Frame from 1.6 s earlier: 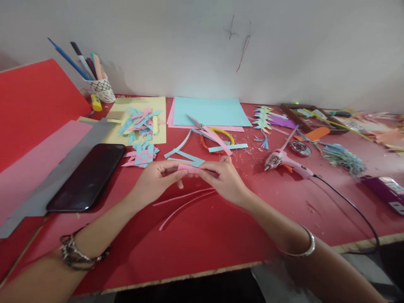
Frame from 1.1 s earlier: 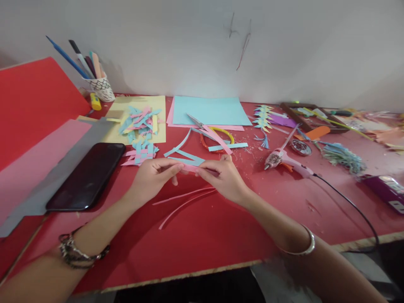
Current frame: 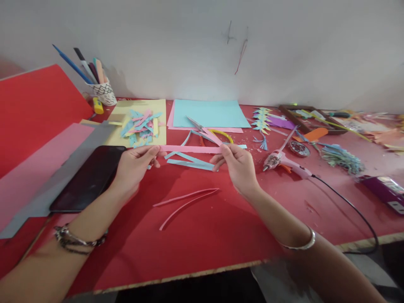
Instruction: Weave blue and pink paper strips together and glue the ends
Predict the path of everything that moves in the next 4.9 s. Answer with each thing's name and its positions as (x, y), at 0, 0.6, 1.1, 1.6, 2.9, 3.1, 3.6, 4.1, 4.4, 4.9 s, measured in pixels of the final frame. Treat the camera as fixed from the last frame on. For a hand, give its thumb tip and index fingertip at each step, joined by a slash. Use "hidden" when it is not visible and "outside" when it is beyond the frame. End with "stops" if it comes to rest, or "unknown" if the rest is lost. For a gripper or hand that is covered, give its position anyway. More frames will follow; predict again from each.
folded pink paper strip: (190, 149) (193, 156) (188, 159) (192, 147) (173, 197) (176, 194) (174, 189) (171, 188) (168, 187) (173, 194)
folded blue paper strip: (193, 163) (193, 163) (193, 163) (193, 163) (193, 163) (193, 163) (197, 161) (217, 148) (216, 153) (209, 157)
left hand: (159, 147)/(161, 152) (170, 158)/(171, 168) (166, 154)/(169, 161) (163, 150)/(164, 156) (194, 170)/(200, 182) (197, 173)/(189, 185) (186, 163)/(191, 179) (182, 159)/(189, 172) (181, 157)/(188, 167) (180, 158)/(177, 175)
right hand: (222, 143)/(218, 157) (201, 163)/(206, 137) (207, 159)/(209, 171) (225, 142)/(223, 152) (195, 168)/(203, 179) (198, 159)/(200, 164) (210, 168)/(209, 169) (226, 154)/(228, 165) (222, 158)/(226, 171) (217, 163)/(219, 174)

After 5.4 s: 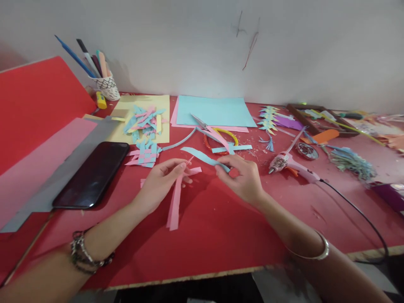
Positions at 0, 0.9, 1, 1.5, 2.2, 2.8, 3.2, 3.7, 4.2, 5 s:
folded pink paper strip: (176, 196) (188, 187) (183, 187) (180, 184) (182, 190) (180, 212) (176, 212) (184, 205) (187, 177) (181, 170)
folded blue paper strip: (207, 159) (221, 147) (209, 160) (205, 171) (203, 176) (207, 184) (199, 193) (206, 176) (202, 174) (198, 174)
left hand: (189, 164)/(189, 167) (183, 161)/(181, 171) (183, 161)/(180, 170) (173, 156)/(175, 163) (187, 163)/(188, 155) (199, 183)/(205, 163) (197, 176)/(202, 161) (202, 192)/(202, 164) (199, 177)/(202, 183) (196, 179)/(189, 156)
right hand: (218, 166)/(215, 170) (236, 163)/(231, 170) (234, 166)/(233, 179) (227, 175)/(232, 187) (209, 178)/(214, 186) (201, 193)/(201, 185) (201, 194)/(198, 186) (204, 178)/(205, 188) (204, 179)/(204, 186) (210, 184)/(213, 198)

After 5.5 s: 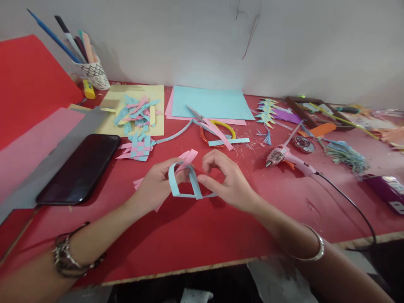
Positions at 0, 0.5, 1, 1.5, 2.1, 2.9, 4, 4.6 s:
folded pink paper strip: (184, 162) (189, 160) (174, 156) (176, 157) (195, 168) (181, 192) (182, 201) (184, 211)
folded blue paper strip: (180, 175) (184, 173) (177, 166) (179, 172) (195, 175) (197, 169) (199, 165) (196, 173)
left hand: (192, 171)/(192, 173) (189, 167)/(187, 169) (185, 163)/(188, 168) (180, 157)/(186, 165) (194, 176)/(181, 195) (196, 177)/(194, 188) (193, 176)/(199, 190) (194, 178)/(197, 178)
right hand: (197, 178)/(203, 178) (207, 167)/(213, 178) (212, 160)/(217, 173) (217, 155)/(223, 167) (194, 181)/(192, 158) (200, 171)/(200, 180) (202, 165)/(209, 178) (198, 172)/(202, 182)

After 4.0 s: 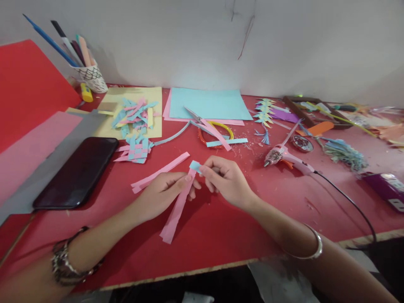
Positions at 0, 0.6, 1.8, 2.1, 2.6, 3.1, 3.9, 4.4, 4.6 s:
folded pink paper strip: (180, 203) (182, 213) (178, 218) (177, 201) (193, 165) (179, 160) (207, 207) (206, 177) (198, 164)
folded blue paper strip: (196, 167) (194, 174) (205, 181) (211, 168) (252, 164) (113, 217) (142, 250) (167, 229) (177, 214)
folded blue paper strip: (228, 141) (228, 141) (228, 141) (228, 141) (228, 141) (228, 141) (227, 143) (231, 123) (271, 79)
folded pink paper strip: (217, 135) (217, 135) (217, 135) (217, 135) (217, 135) (217, 135) (217, 135) (204, 127) (203, 127)
left hand: (191, 178)/(197, 191) (192, 179)/(195, 180) (188, 180)/(179, 194) (185, 176)/(182, 182) (193, 183)/(185, 207) (167, 159)/(155, 185) (189, 198)/(180, 214) (184, 178)/(178, 193) (180, 165)/(185, 163)
right hand: (200, 167)/(207, 179) (196, 174)/(200, 183) (193, 181)/(194, 186) (208, 167)/(208, 174) (196, 185)/(200, 199) (217, 157)/(211, 159) (248, 142)/(241, 141) (241, 119)/(245, 124) (263, 89)/(260, 89)

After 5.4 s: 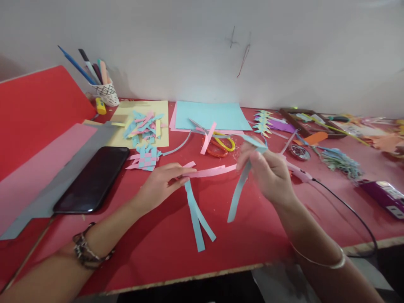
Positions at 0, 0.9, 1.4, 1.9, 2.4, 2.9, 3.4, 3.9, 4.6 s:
folded pink paper strip: (210, 172) (196, 164) (196, 164) (197, 165) (196, 166) (196, 162) (196, 159) (205, 166) (210, 171)
folded blue paper strip: (195, 214) (194, 208) (194, 207) (194, 210) (194, 209) (193, 205) (188, 197) (187, 198) (192, 216)
folded blue paper strip: (247, 164) (259, 161) (256, 161) (255, 160) (251, 159) (247, 162) (257, 169) (284, 169) (265, 187)
left hand: (186, 176)/(196, 173) (184, 171)/(190, 162) (185, 172)/(189, 163) (186, 173)/(190, 164) (187, 172)/(190, 164) (188, 171)/(188, 162) (181, 168)/(188, 162) (179, 170)/(190, 166) (189, 182)/(202, 180)
right hand: (251, 153)/(236, 172) (263, 166)/(249, 191) (257, 164)/(245, 188) (254, 164)/(243, 186) (249, 162)/(239, 184) (244, 168)/(238, 189) (258, 178)/(256, 203) (295, 184)/(285, 212) (273, 206)/(273, 236)

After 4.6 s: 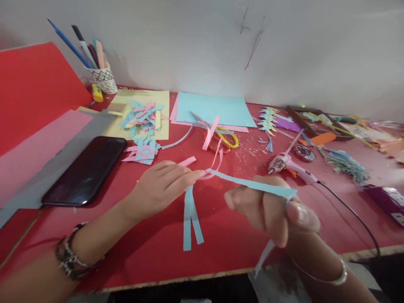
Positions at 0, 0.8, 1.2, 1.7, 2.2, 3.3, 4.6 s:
folded pink paper strip: (213, 168) (210, 158) (204, 161) (199, 155) (200, 156) (208, 156) (203, 156)
folded blue paper strip: (191, 215) (194, 210) (198, 210) (204, 201) (206, 201) (210, 200) (210, 199)
folded blue paper strip: (278, 190) (208, 179) (203, 173) (214, 175) (211, 172) (214, 167) (208, 180)
left hand: (189, 178)/(203, 177) (189, 170)/(194, 166) (185, 167)/(191, 164) (186, 162)/(186, 155) (190, 164)/(187, 168) (193, 168)/(191, 174) (197, 170)/(196, 174)
right hand: (290, 215)/(283, 246) (203, 188)/(207, 189) (205, 185)/(214, 175) (206, 177)/(206, 187) (209, 177)/(217, 189) (212, 169)/(207, 177) (206, 176)/(210, 189)

